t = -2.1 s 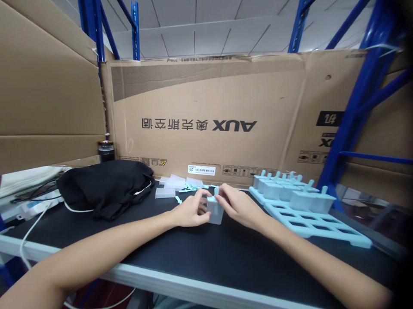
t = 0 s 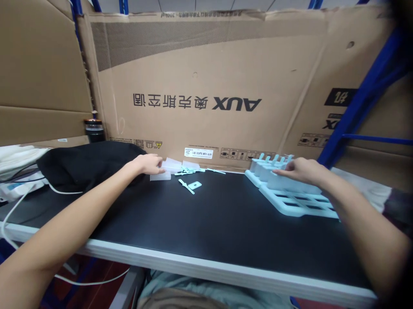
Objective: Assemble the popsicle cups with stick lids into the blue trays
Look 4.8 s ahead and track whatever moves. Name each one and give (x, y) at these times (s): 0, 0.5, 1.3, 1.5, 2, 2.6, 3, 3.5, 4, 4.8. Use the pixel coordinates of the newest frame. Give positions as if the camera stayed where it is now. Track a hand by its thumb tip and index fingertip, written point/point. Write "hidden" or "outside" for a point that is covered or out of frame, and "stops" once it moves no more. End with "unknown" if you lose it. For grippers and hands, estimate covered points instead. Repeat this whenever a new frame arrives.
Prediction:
translucent popsicle cup: (190, 166) (190, 166) (212, 171) (209, 171) (217, 180) (216, 180) (216, 183) (214, 189) (216, 189) (223, 173)
light blue slotted lid: hidden hidden (208, 180) (208, 180) (208, 180) (208, 180) (218, 188) (212, 194) (220, 200) (214, 176)
left hand: (166, 171)/(161, 167) (176, 171)/(172, 165) (179, 170)/(175, 165) (183, 171)/(180, 166) (191, 188)/(193, 188) (191, 187)/(192, 184) (206, 192)/(201, 182) (212, 198)/(210, 181) (195, 188)/(191, 184) (196, 183)/(190, 182)
right hand: (273, 172)/(287, 177) (218, 167)/(220, 166) (213, 176)/(212, 169) (213, 177)/(210, 170) (221, 187)/(219, 181) (226, 185)/(221, 181) (220, 195)/(213, 188) (217, 200)/(208, 193) (217, 204)/(213, 195) (218, 181)/(216, 175)

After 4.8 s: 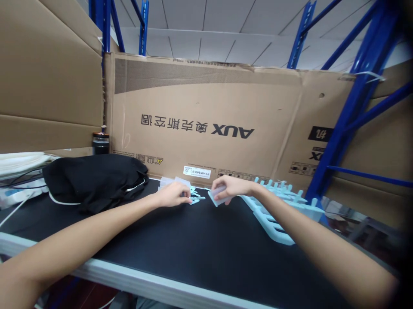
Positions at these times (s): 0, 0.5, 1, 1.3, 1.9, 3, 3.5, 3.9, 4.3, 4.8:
translucent popsicle cup: (219, 195) (224, 188) (207, 202) (205, 202) (199, 204) (202, 205) (204, 203) (277, 201) (333, 223) (321, 224)
light blue slotted lid: (212, 198) (215, 188) (196, 195) (201, 191) (202, 194) (206, 192) (206, 191) (285, 187) (342, 212) (324, 214)
light blue popsicle stick: (197, 198) (201, 196) (189, 195) (200, 186) (204, 188) (208, 189) (208, 185) (292, 180) (350, 208) hidden
left hand: (193, 202)/(188, 201) (197, 199)/(193, 201) (198, 189)/(194, 185) (198, 196)/(197, 178) (196, 204)/(200, 193) (182, 197)/(182, 195) (183, 202)/(182, 201) (174, 190)/(173, 185) (166, 197)/(167, 181) (164, 200)/(164, 189)
right hand: (215, 202)/(213, 196) (215, 193)/(212, 188) (203, 196)/(199, 185) (206, 194)/(203, 189) (202, 207)/(203, 194) (197, 210)/(196, 195) (202, 206)/(198, 190) (271, 199)/(272, 183) (323, 224)/(328, 211) (310, 224)/(316, 211)

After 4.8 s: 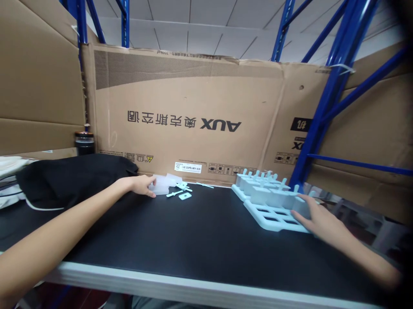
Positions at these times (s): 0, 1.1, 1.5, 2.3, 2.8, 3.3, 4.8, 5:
translucent popsicle cup: (160, 183) (159, 185) (159, 183) (160, 180) (168, 177) (186, 195) (183, 200) (183, 202)
light blue slotted lid: hidden hidden hidden (191, 180) (193, 176) (198, 188) (188, 199) (187, 202)
left hand: (155, 198)/(154, 187) (155, 198)/(154, 187) (159, 192)/(157, 180) (161, 180)/(158, 176) (171, 182)/(168, 170) (190, 211)/(197, 183) (193, 206)/(190, 199) (191, 208)/(189, 199)
right hand: (292, 209)/(297, 196) (290, 203)/(301, 188) (201, 187)/(199, 185) (192, 180)/(192, 180) (195, 178)/(192, 175) (200, 190)/(201, 185) (189, 196)/(193, 196) (189, 197)/(192, 196)

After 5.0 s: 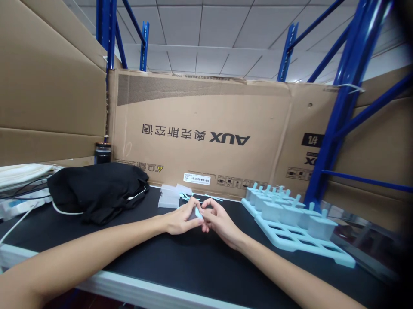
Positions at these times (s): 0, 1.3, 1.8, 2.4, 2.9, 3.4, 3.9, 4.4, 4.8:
translucent popsicle cup: (194, 213) (198, 215) (198, 210) (199, 213) (198, 212) (199, 211) (204, 221) (211, 223) (208, 210)
light blue slotted lid: (199, 213) (203, 215) (201, 208) (201, 202) (200, 202) (201, 201) (210, 226) (220, 226) (213, 208)
light blue popsicle stick: hidden hidden (198, 195) (207, 177) (222, 192) (219, 219) (218, 218) (224, 201) (229, 201)
left hand: (203, 220)/(201, 211) (206, 224)/(208, 217) (205, 218)/(207, 221) (203, 216)/(199, 201) (204, 215)/(199, 203) (204, 214)/(200, 205) (200, 227)/(206, 214) (215, 234)/(212, 217) (210, 216)/(213, 212)
right hand: (201, 208)/(203, 208) (201, 207)/(199, 204) (207, 204)/(202, 203) (210, 188)/(211, 185) (199, 174)/(204, 172) (222, 212)/(222, 215) (225, 219)/(223, 221) (232, 206)/(233, 209) (239, 197)/(237, 199)

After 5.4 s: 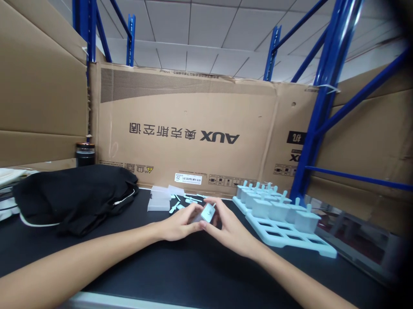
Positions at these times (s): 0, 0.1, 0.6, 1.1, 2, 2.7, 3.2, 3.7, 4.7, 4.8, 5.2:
translucent popsicle cup: (203, 216) (204, 218) (290, 214) (292, 217) (286, 223) (285, 217) stops
light blue slotted lid: (208, 212) (212, 209) (292, 206) (295, 208) (287, 214) (286, 209) stops
light blue popsicle stick: (212, 208) (218, 202) (294, 200) (297, 201) hidden hidden hidden hidden hidden hidden hidden
translucent popsicle cup: (158, 205) (158, 205) (165, 202) (165, 204) (164, 207) (163, 195) (163, 190) (174, 191) (192, 205) stops
light blue slotted lid: hidden hidden (183, 209) (183, 209) (183, 209) (183, 209) (183, 209) (186, 212) (190, 219) stops
left hand: (206, 225)/(209, 212) (205, 226)/(207, 208) (175, 211)/(171, 205) (169, 216)/(170, 203) (167, 211)/(169, 201) (163, 203)/(172, 187) (168, 198)/(166, 183) (178, 196)/(176, 182) (190, 220)/(187, 201) stops
right hand: (203, 222)/(204, 203) (210, 216)/(212, 201) (282, 208)/(295, 207) (286, 211)/(301, 212) (277, 215)/(290, 215) (205, 203)/(200, 198) (200, 205)/(196, 199) (196, 210)/(191, 209) (196, 208)/(191, 192) (197, 209)/(191, 193) (198, 212)/(191, 195)

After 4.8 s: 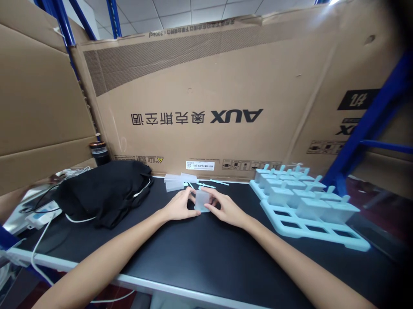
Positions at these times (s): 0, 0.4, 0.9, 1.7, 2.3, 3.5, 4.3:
translucent popsicle cup: (202, 201) (202, 201) (203, 201) (223, 186) (221, 188) (300, 202) (284, 196)
light blue slotted lid: (202, 211) (202, 210) (201, 210) (213, 193) (211, 195) (301, 194) hidden
light blue popsicle stick: (187, 197) (187, 197) (187, 197) (201, 195) (202, 198) hidden hidden
left hand: (201, 214)/(198, 195) (200, 214)/(200, 197) (188, 194)/(186, 191) (194, 199)/(191, 201) (197, 201)/(195, 202) (198, 203)/(199, 207) (175, 186)/(171, 182)
right hand: (208, 205)/(201, 189) (209, 207)/(201, 190) (209, 212)/(202, 190) (217, 191)/(226, 177) (215, 194)/(224, 181) (290, 200)/(294, 194) (274, 184)/(283, 182)

